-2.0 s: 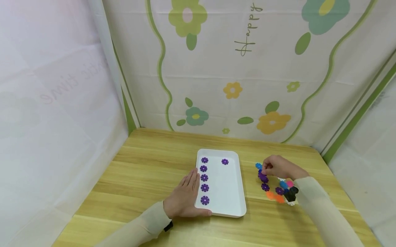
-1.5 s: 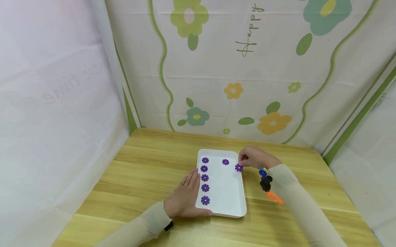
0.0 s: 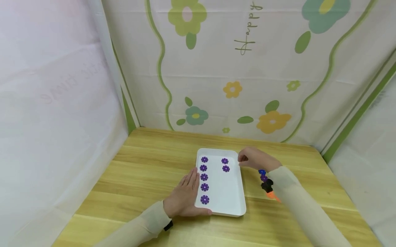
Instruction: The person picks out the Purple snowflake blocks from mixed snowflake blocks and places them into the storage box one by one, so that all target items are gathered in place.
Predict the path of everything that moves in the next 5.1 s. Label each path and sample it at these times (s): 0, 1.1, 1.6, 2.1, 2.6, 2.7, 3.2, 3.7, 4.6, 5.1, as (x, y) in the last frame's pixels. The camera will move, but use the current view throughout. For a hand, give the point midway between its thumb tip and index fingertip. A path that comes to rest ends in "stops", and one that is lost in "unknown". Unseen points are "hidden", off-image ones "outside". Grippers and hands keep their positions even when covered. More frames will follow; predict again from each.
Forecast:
purple snowflake block: hidden (280, 190) (279, 189) (260, 179) (231, 173) (229, 174) (228, 178) stops
right hand: (241, 166) (280, 195) (278, 193) (263, 178) (233, 173) (230, 173) (227, 177) (241, 171) (270, 180) (266, 183)

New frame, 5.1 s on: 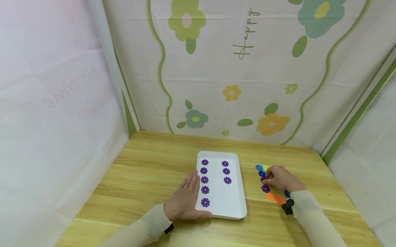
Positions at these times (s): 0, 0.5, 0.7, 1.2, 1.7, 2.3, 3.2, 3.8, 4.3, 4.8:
purple snowflake block: (264, 180) (263, 180) (262, 180) (248, 176) (230, 184) (228, 190) stops
right hand: (266, 184) (265, 183) (265, 181) (251, 175) (232, 183) (228, 188) (258, 184) (267, 193) (266, 193) (267, 189)

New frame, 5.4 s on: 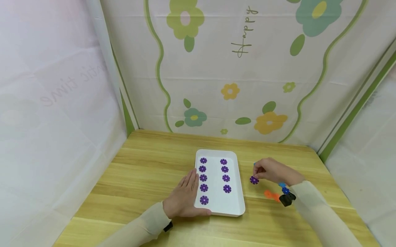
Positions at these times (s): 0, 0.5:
purple snowflake block: (254, 180) (238, 184)
right hand: (256, 180) (241, 182)

